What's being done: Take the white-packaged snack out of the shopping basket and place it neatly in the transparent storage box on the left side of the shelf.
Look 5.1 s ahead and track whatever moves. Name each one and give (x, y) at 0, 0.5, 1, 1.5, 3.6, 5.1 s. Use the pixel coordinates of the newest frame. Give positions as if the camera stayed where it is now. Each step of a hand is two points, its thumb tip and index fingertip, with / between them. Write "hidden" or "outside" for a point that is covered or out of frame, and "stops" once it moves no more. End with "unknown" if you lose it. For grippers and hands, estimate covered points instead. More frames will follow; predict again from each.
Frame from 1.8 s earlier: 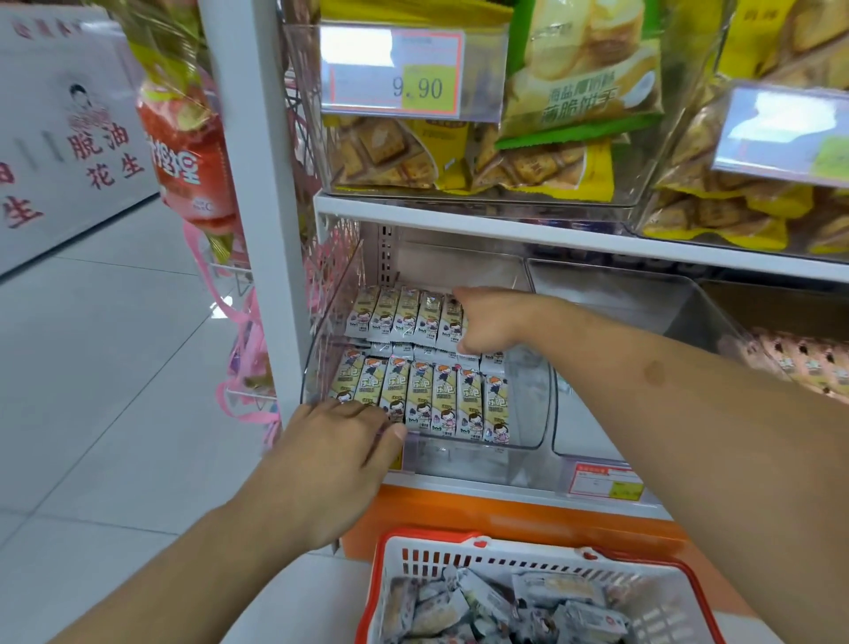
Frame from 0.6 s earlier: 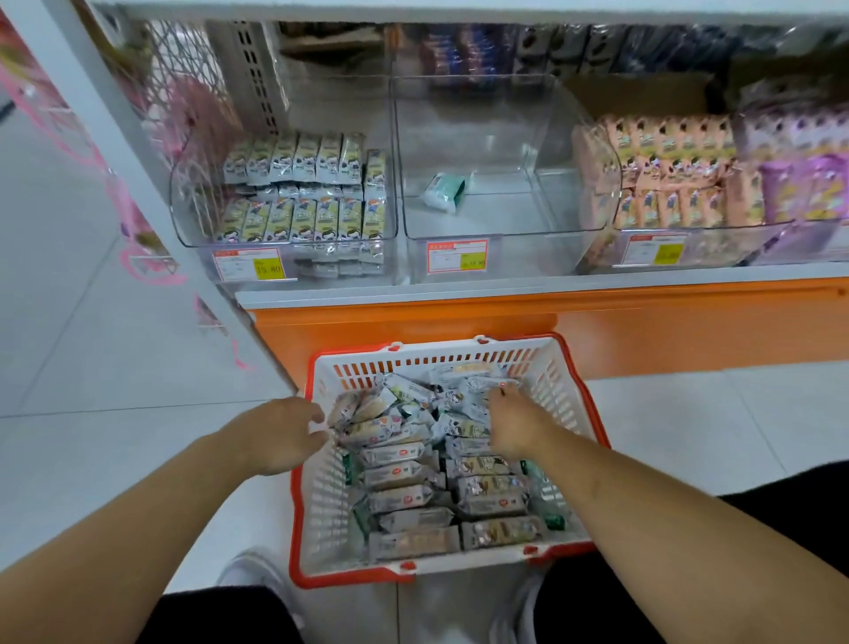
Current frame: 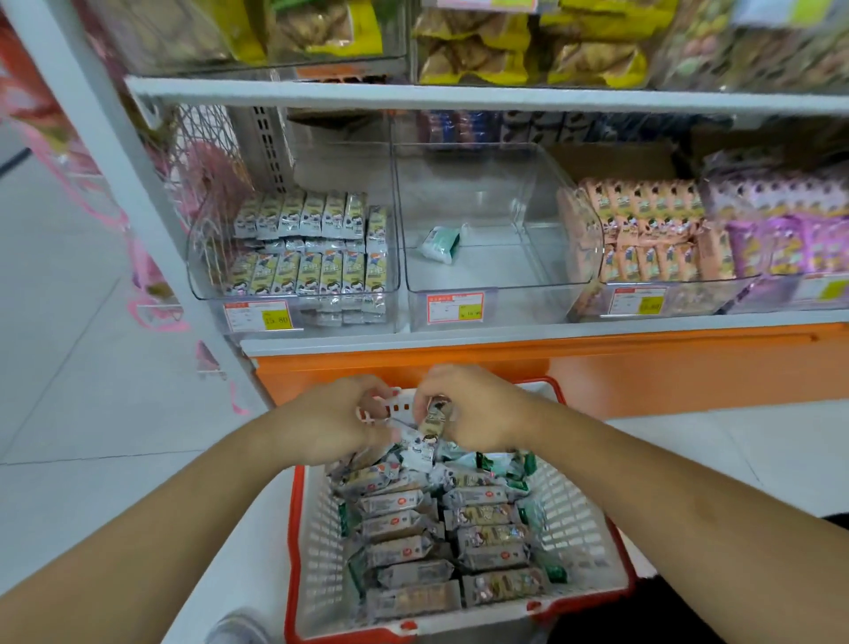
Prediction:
white and yellow snack packet: (432, 420) (376, 364) (360, 205) (374, 214) stops
white and yellow snack packet: (504, 584) hidden hidden hidden (502, 585) (276, 244)
left hand: (402, 433)/(399, 395) (387, 416)/(383, 314) (374, 235)/(357, 164) (375, 228)/(376, 178) (300, 533)/(293, 476) (227, 269)/(239, 285)
right hand: (455, 430)/(420, 424) (401, 363)/(362, 315) (430, 325)/(432, 263) (424, 326)/(421, 261) (503, 568)/(528, 557) (262, 276)/(269, 217)

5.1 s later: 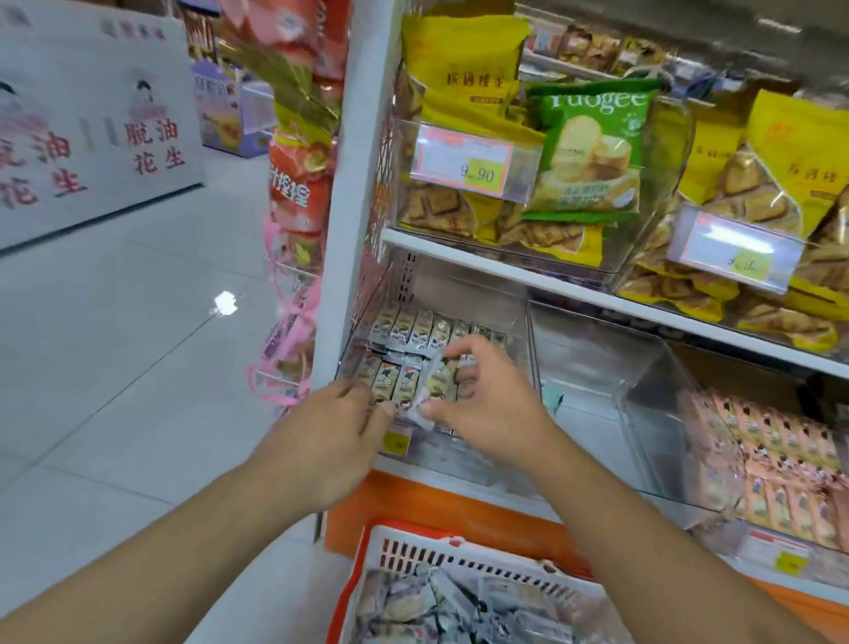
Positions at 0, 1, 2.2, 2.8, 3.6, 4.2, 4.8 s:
white and yellow snack packet: (435, 382) (364, 368) stops
white and yellow snack packet: hidden hidden outside (485, 528) (409, 376) (389, 366) (385, 375)
left hand: (392, 397)/(383, 405) (406, 437)/(395, 448) outside/(407, 639) (502, 504)/(477, 509) (386, 402)/(377, 403) (382, 393)/(386, 398) (372, 608)/(382, 603)
right hand: (414, 409)/(437, 356) (432, 437)/(431, 419) outside/(477, 639) (474, 588)/(487, 484) (389, 396)/(417, 338) (373, 398)/(393, 343) (458, 639)/(436, 618)

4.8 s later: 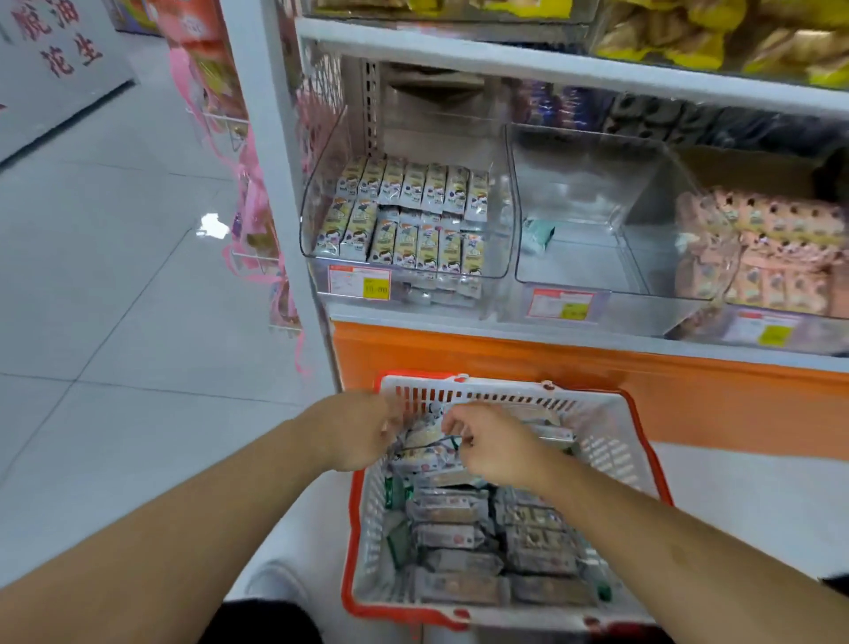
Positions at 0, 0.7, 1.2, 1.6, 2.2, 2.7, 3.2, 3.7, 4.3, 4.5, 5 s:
white and yellow snack packet: hidden (441, 459) (474, 360) (464, 317) (383, 230) stops
white and yellow snack packet: hidden hidden hidden hidden (463, 417) (463, 417) (463, 417) (456, 431) (483, 423) (475, 408) (463, 316)
left hand: (385, 431)/(396, 429) (424, 430)/(410, 437) (500, 338)/(468, 364) (464, 277)/(448, 309) (358, 256)/(356, 261) (362, 267)/(368, 249) (395, 459)/(406, 429) (373, 485)/(391, 435) (478, 384)/(471, 409) (487, 398)/(490, 406) (468, 304)/(499, 304)
right hand: (467, 446)/(447, 435) (470, 455)/(449, 431) (476, 388)/(470, 298) (450, 352)/(458, 258) (367, 253)/(385, 201) (389, 247)/(396, 199) (488, 444)/(483, 428) (466, 449)/(471, 420) (493, 424)/(478, 395) (500, 401)/(466, 367) (484, 336)/(472, 268)

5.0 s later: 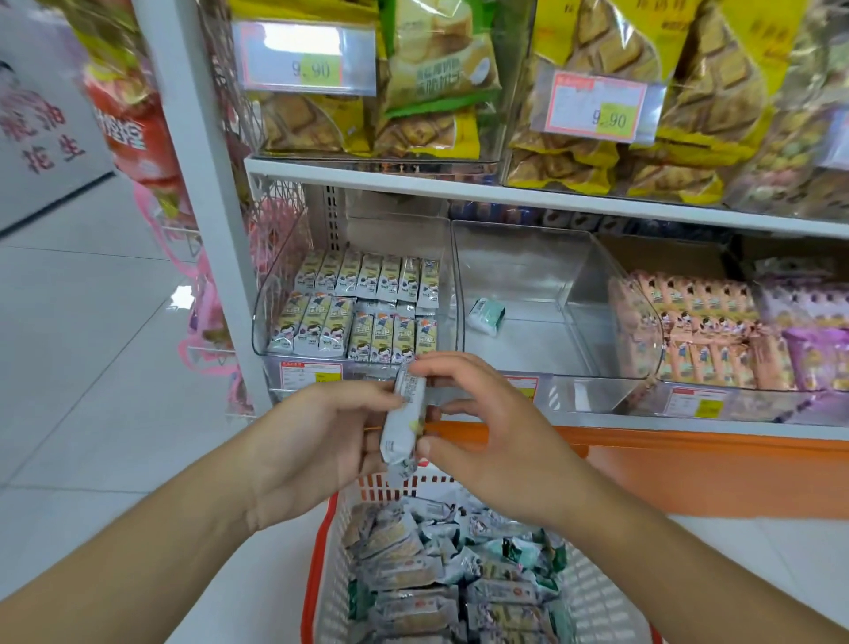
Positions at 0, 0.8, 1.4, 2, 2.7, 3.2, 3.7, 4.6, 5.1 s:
white and yellow snack packet: (403, 417) (408, 389) (361, 328) stops
white and yellow snack packet: hidden hidden hidden hidden (496, 499) (448, 499) (411, 409) (386, 330) (386, 326)
left hand: (407, 405)/(439, 401) (372, 357)/(384, 370) (309, 345)/(309, 357) (346, 383)/(338, 408) (381, 546)/(352, 564) (449, 484)/(444, 491) (436, 448)/(411, 429) (322, 337)/(310, 373) (332, 343)/(336, 348)
right hand: (423, 436)/(408, 371) (391, 419)/(410, 334) (346, 344)/(360, 290) (393, 382)/(385, 367) (520, 548)/(519, 498) (477, 498)/(441, 485) (418, 473)/(412, 383) (368, 350)/(384, 296) (365, 339)/(376, 286)

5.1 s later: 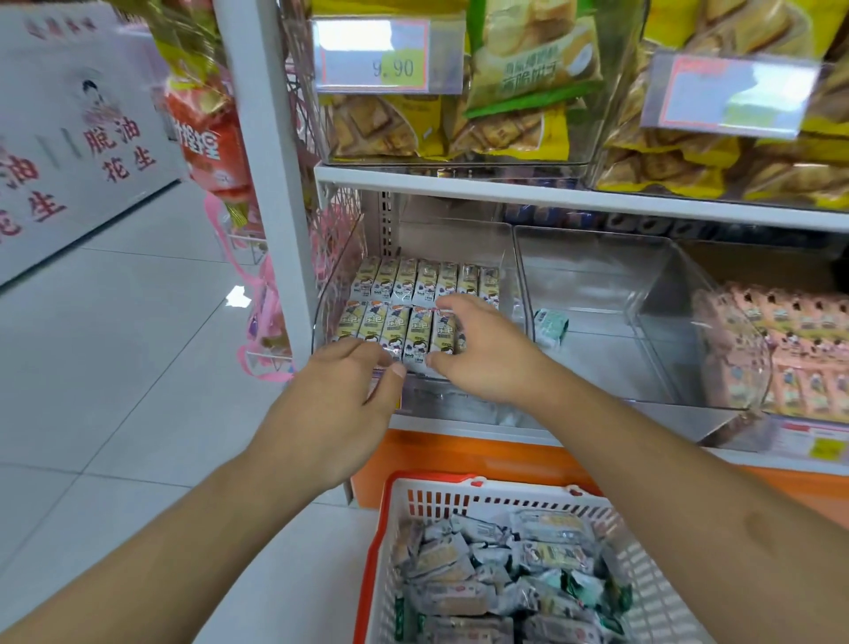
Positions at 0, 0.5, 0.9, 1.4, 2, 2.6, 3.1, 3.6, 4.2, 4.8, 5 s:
white and yellow snack packet: hidden hidden hidden (468, 542) (484, 415) (478, 364) (469, 342) stops
left hand: (398, 360)/(399, 363) (425, 544)/(412, 549) (421, 532)/(401, 559) (439, 488)/(423, 510) (516, 466)/(497, 358) (509, 429)/(499, 309) (494, 373)/(474, 302) (484, 363)/(463, 305) (480, 378)/(460, 339) (392, 613)/(392, 564) (397, 597)/(394, 559)
right hand: (426, 353)/(437, 296) (482, 559)/(468, 534) (449, 581)/(438, 530) (495, 544)/(456, 520) (509, 406)/(507, 380) (494, 356)/(497, 332) (534, 384)/(540, 348) (528, 392)/(536, 355) (584, 448)/(572, 433) (553, 580)/(550, 517) (558, 581)/(542, 531)

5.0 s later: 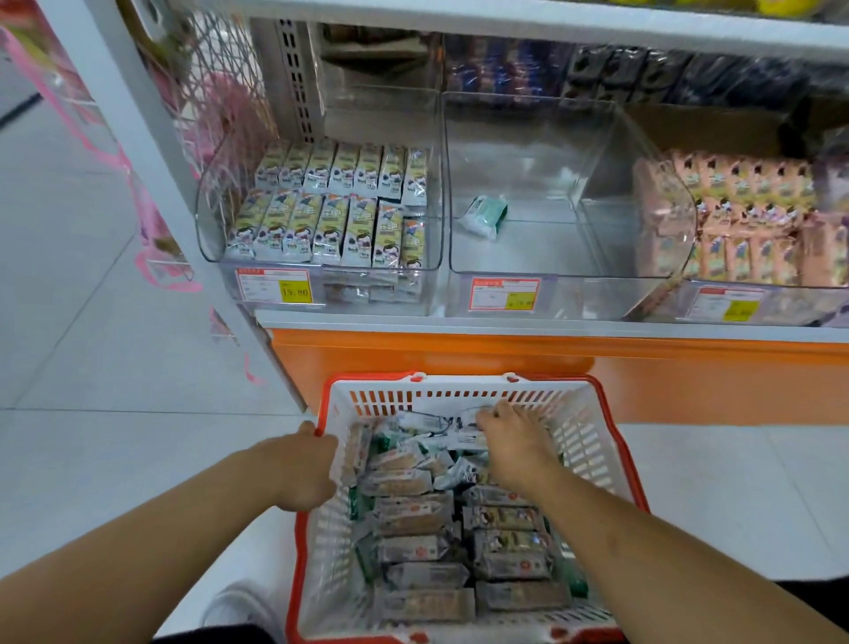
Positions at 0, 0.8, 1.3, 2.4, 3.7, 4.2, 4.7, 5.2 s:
white and yellow snack packet: (475, 418) (421, 282) (407, 211) (414, 231) (406, 234) stops
white and yellow snack packet: hidden hidden hidden hidden (437, 437) (398, 361) (384, 328) (343, 296)
left hand: (333, 482)/(333, 451) (456, 343)/(424, 234) (431, 248)/(410, 159) (419, 244)/(414, 194) (410, 409)/(398, 438) (407, 362)/(399, 362) (395, 332)/(389, 342) (344, 274)/(364, 289)
right hand: (492, 456)/(481, 415) (449, 335)/(435, 276) (475, 277)/(480, 234) (467, 285)/(479, 242) (450, 457)/(432, 408) (400, 406)/(393, 293) (370, 380)/(371, 276) (335, 345)/(341, 228)

